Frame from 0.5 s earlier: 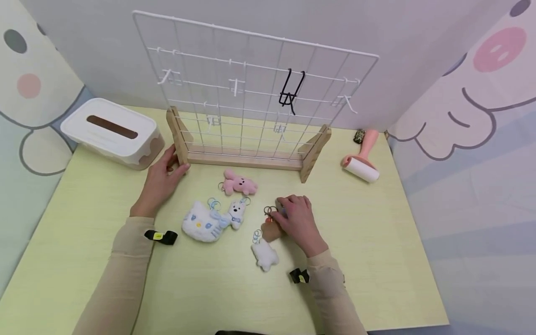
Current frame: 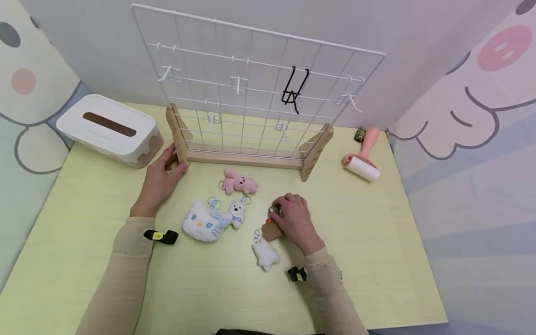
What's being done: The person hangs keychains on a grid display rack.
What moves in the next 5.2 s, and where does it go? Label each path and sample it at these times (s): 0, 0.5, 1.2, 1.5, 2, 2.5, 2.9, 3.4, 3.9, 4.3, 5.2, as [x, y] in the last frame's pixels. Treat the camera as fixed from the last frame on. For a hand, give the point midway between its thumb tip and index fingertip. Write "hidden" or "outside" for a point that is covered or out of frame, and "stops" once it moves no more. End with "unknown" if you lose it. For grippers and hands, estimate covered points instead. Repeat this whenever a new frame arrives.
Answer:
brown plush keychain: [271, 230] [269, 229] [272, 188] [266, 189] [273, 159] [274, 152] stops
purple plush keychain: [296, 221] [296, 221] [296, 221] [296, 221] [296, 221] [296, 221] [296, 221] [296, 221] [287, 220] [287, 221] [284, 207]
right hand: [271, 213] [270, 214] [280, 190] [279, 176] [289, 142] [290, 139] [288, 160] [287, 200] [292, 212] [290, 214] [290, 196]

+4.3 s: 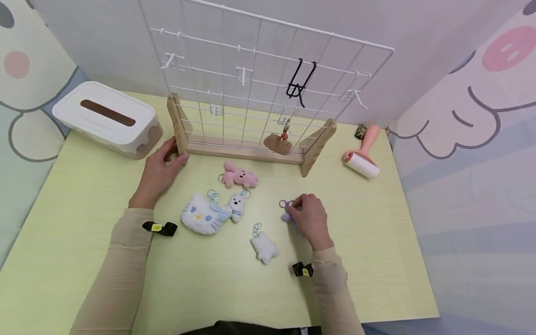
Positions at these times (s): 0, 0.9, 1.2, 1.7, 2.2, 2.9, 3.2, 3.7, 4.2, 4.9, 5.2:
purple plush keychain: [288, 216] [285, 203] [291, 187] [327, 153] [343, 133] [336, 128] stops
right hand: [290, 210] [291, 192] [303, 179] [340, 144] [363, 117] [335, 137] [302, 160] [262, 203] [258, 229] [256, 233] [255, 234]

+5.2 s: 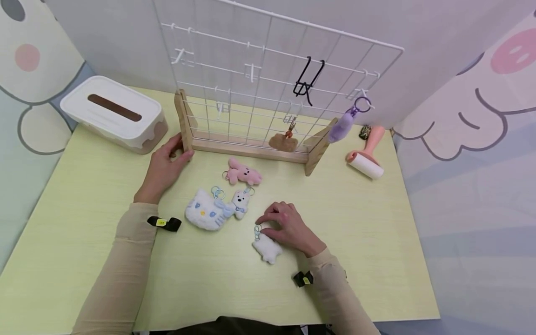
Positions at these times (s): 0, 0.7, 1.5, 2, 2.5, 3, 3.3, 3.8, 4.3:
white animal plush keychain: [267, 248] [267, 249] [268, 250] [267, 251] [268, 250] [267, 254] [268, 255] [262, 250] [253, 244]
right hand: [259, 231] [254, 235] [254, 237] [255, 237] [252, 234] [253, 242] [255, 240] [246, 236] [234, 226]

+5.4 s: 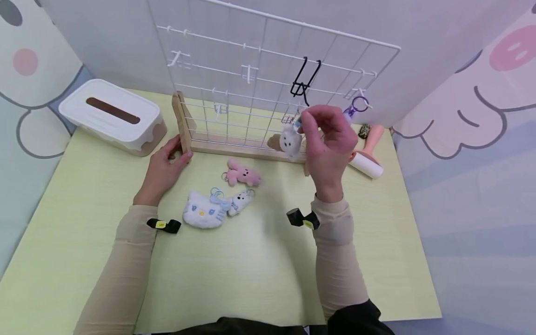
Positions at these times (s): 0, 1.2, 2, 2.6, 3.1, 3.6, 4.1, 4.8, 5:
white animal plush keychain: [290, 140] [286, 127] stops
white puppy keychain with blue scarf: [240, 202] [240, 202] [240, 202] [239, 203] [240, 203] [227, 166] [237, 117] [239, 108] [239, 108]
right hand: [304, 113] [269, 179] [250, 193] [252, 200] [244, 192] [235, 149] [248, 85] [238, 132] [229, 152]

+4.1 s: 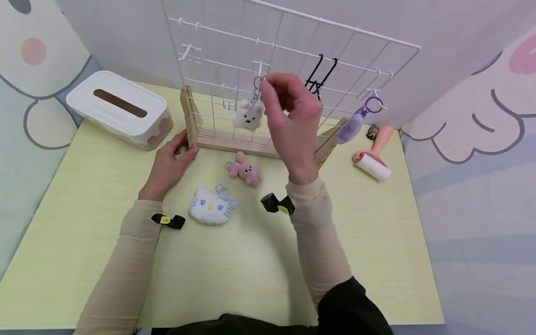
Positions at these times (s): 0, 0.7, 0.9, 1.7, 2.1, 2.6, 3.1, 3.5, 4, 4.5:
pink plush keychain: [245, 169] [245, 169] [245, 169] [233, 171] [239, 179] [238, 178] [237, 176] [233, 164] [221, 139] [228, 123]
right hand: [261, 82] [247, 129] [236, 150] [228, 170] [236, 179] [246, 193] [246, 177] [235, 146] [228, 119] [231, 143]

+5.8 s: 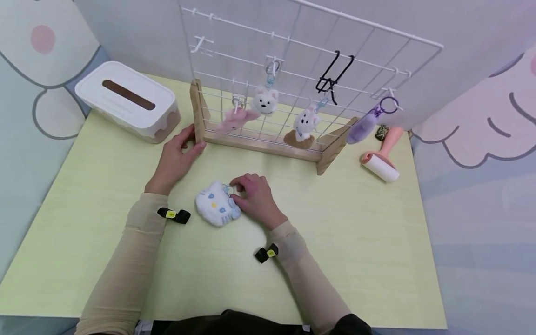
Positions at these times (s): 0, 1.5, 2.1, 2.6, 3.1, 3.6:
Hello Kitty plush keychain: [217, 205] [215, 207] [224, 207] [231, 168] [196, 122] [189, 88]
right hand: [229, 192] [231, 201] [244, 199] [232, 162] [196, 83] [212, 106]

